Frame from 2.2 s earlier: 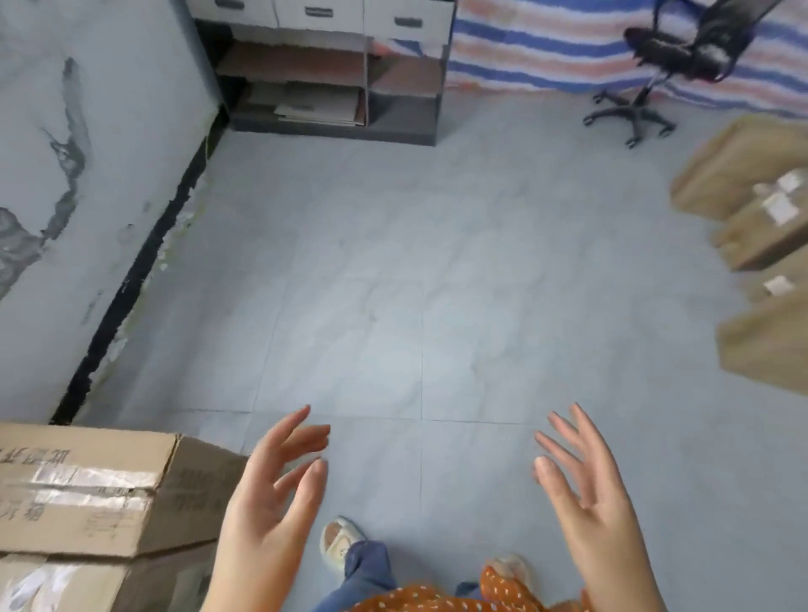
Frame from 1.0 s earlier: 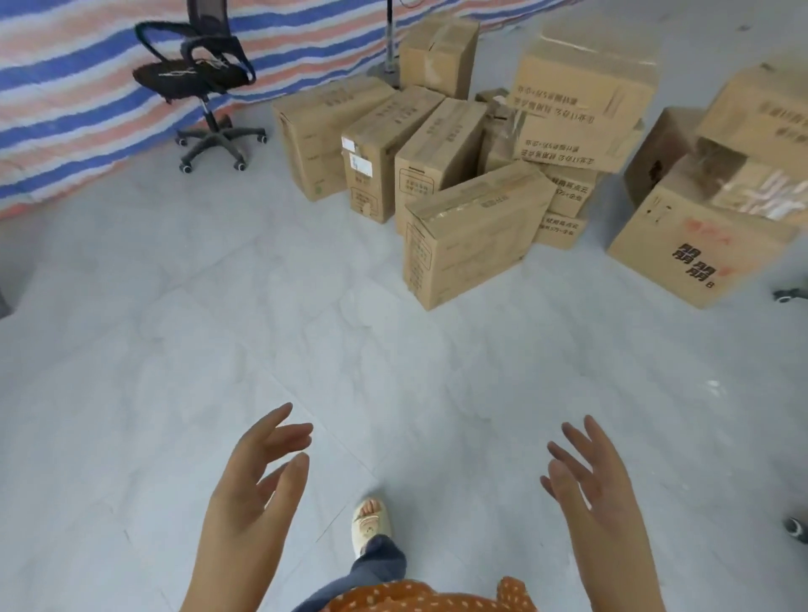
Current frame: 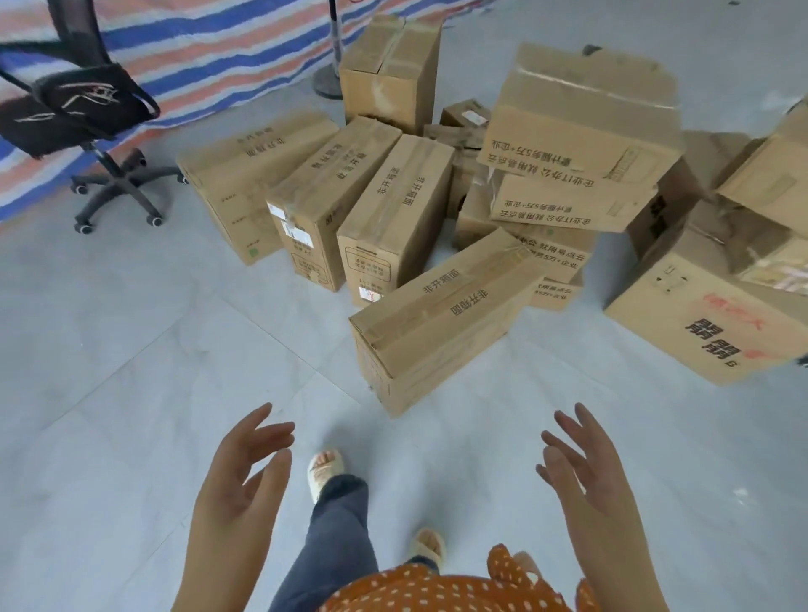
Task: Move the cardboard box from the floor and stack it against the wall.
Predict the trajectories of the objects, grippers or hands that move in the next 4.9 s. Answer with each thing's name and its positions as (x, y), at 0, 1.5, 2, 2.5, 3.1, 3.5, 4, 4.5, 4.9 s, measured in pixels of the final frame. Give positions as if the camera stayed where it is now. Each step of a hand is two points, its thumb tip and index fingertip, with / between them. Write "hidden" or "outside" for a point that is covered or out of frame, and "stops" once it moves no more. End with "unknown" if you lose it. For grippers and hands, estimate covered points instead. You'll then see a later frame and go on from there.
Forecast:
long cardboard box with brown tape: (444, 318) (469, 317) (462, 300) (460, 262) (245, 305) outside hidden hidden hidden
left hand: (288, 457)/(286, 414) (387, 318)/(393, 305) (408, 255)/(407, 251) (403, 280)/(400, 273) (105, 522)/(98, 481) outside unknown
right hand: (547, 450)/(574, 399) (424, 336)/(437, 347) (472, 290)/(472, 281) (514, 269)/(512, 254) (321, 400)/(304, 351) outside unknown

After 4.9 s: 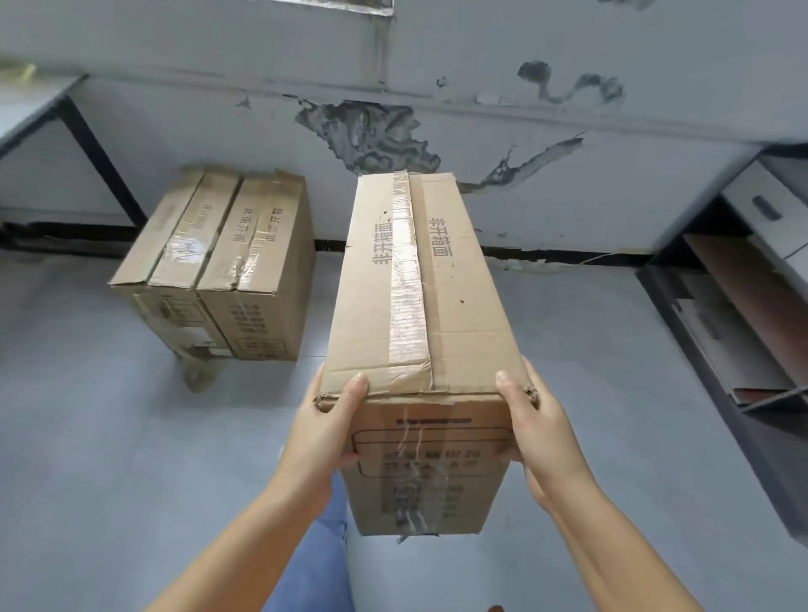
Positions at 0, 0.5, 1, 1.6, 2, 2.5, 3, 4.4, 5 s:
long cardboard box with brown tape: (419, 343) (333, 200) (330, 228) (319, 232) (318, 229) (320, 230) (320, 230) hidden hidden
left hand: (364, 377)/(357, 355) (292, 217)/(287, 211) (309, 246)/(298, 248) (294, 291)/(298, 298) (289, 289)/(288, 296) (284, 278)/(284, 283) (232, 210)/(238, 196) outside unknown
right hand: (499, 373)/(499, 348) (381, 226)/(388, 220) (362, 258)/(373, 259) (348, 289)/(355, 282) (344, 287)/(350, 279) (338, 268)/(344, 264) (339, 218)/(346, 193) unknown

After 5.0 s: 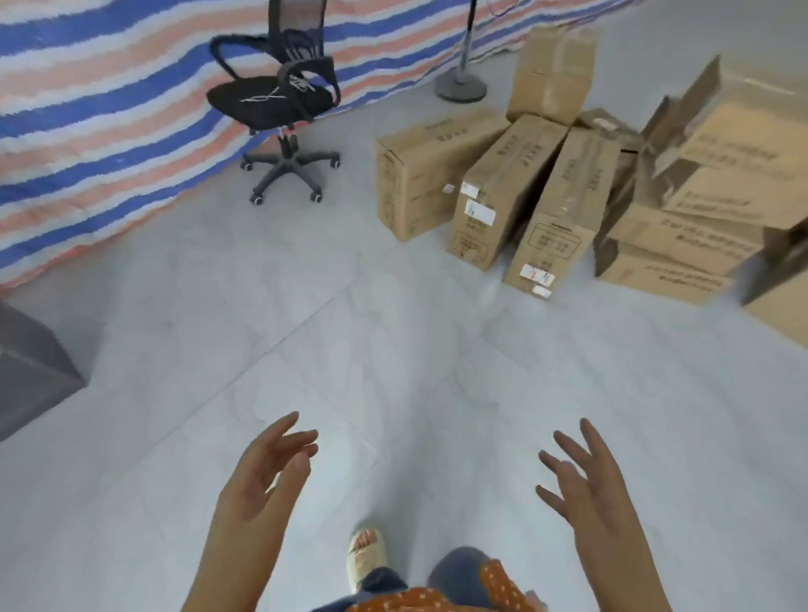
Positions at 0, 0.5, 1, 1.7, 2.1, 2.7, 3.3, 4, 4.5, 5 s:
long cardboard box with clear tape: (566, 208) (566, 208) (566, 208) (566, 208) (553, 227) (576, 197) (617, 94) (523, 47) (443, 199) (393, 509)
left hand: (306, 466)/(309, 422) (508, 240)/(511, 218) (585, 135)/(578, 129) (566, 149)/(563, 144) (544, 207)/(537, 210) (567, 160)/(562, 164) (596, 59)/(590, 66) (587, 46)/(574, 45) (541, 200)/(519, 199) (544, 584)/(517, 600)
right hand: (576, 499)/(577, 413) (689, 288)/(703, 278) (742, 165)/(737, 183) (639, 171)/(643, 174) (585, 222)/(587, 225) (623, 169)/(622, 166) (681, 59)/(684, 49) (660, 29)/(644, 27) (567, 124)/(538, 135) (503, 376)/(459, 396)

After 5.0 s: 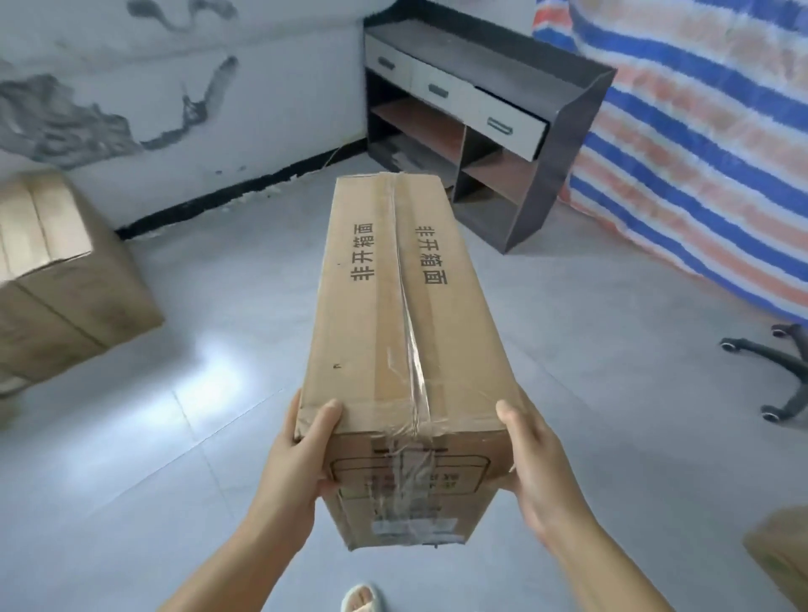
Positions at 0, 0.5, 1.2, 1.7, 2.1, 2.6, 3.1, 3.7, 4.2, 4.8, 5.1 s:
long cardboard box with clear tape: (404, 353) (271, 245) (99, 157) (84, 121) (94, 135) (112, 187) (108, 197) stops
left hand: (344, 404)/(342, 378) (220, 271)/(216, 263) (36, 162)/(33, 164) (35, 118)/(28, 123) (55, 140)/(59, 147) (98, 218)/(90, 220) (104, 242)/(109, 245) (67, 205)/(68, 212) outside outside (8, 91)/(34, 93)
right hand: (503, 408)/(485, 380) (336, 233)/(326, 231) (129, 124)/(137, 136) (110, 86)/(120, 101) (124, 118)/(122, 117) (156, 203)/(165, 203) (158, 222)/(159, 217) (136, 184)/(138, 180) (89, 62)/(112, 78) (69, 83)/(120, 98) (65, 116)/(138, 147)

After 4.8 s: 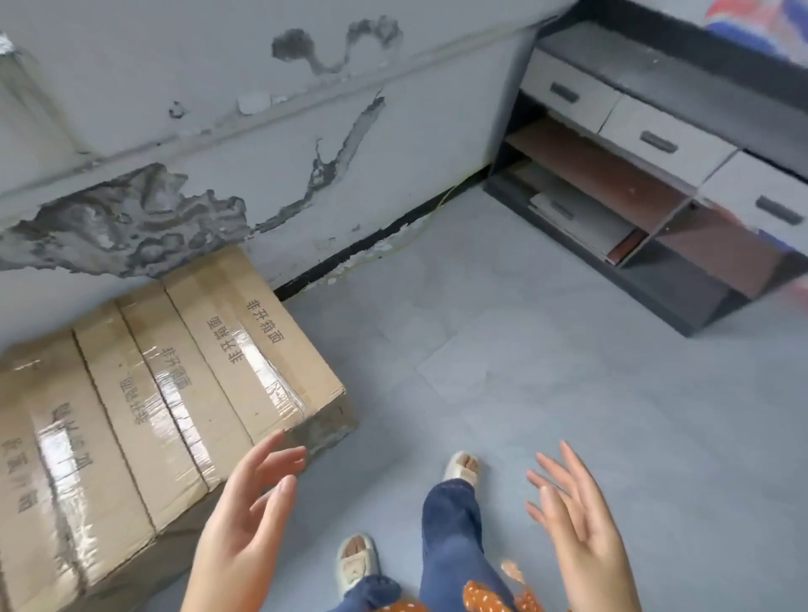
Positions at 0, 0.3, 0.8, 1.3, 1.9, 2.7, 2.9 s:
left hand: (298, 497)/(293, 426) (426, 575)/(433, 509) outside outside unknown
right hand: (556, 512)/(555, 436) outside unknown

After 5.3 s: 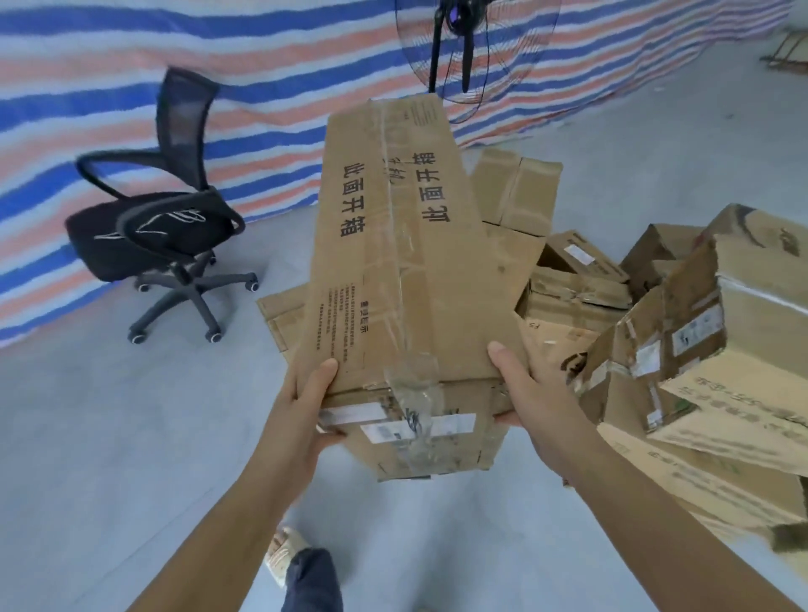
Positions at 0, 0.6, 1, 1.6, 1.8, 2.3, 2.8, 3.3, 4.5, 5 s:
long cardboard box with white labels and handwriting: (407, 284) outside hidden hidden hidden hidden hidden hidden hidden hidden
left hand: (332, 360)/(332, 336) outside unknown
right hand: (490, 337)/(505, 298) outside unknown

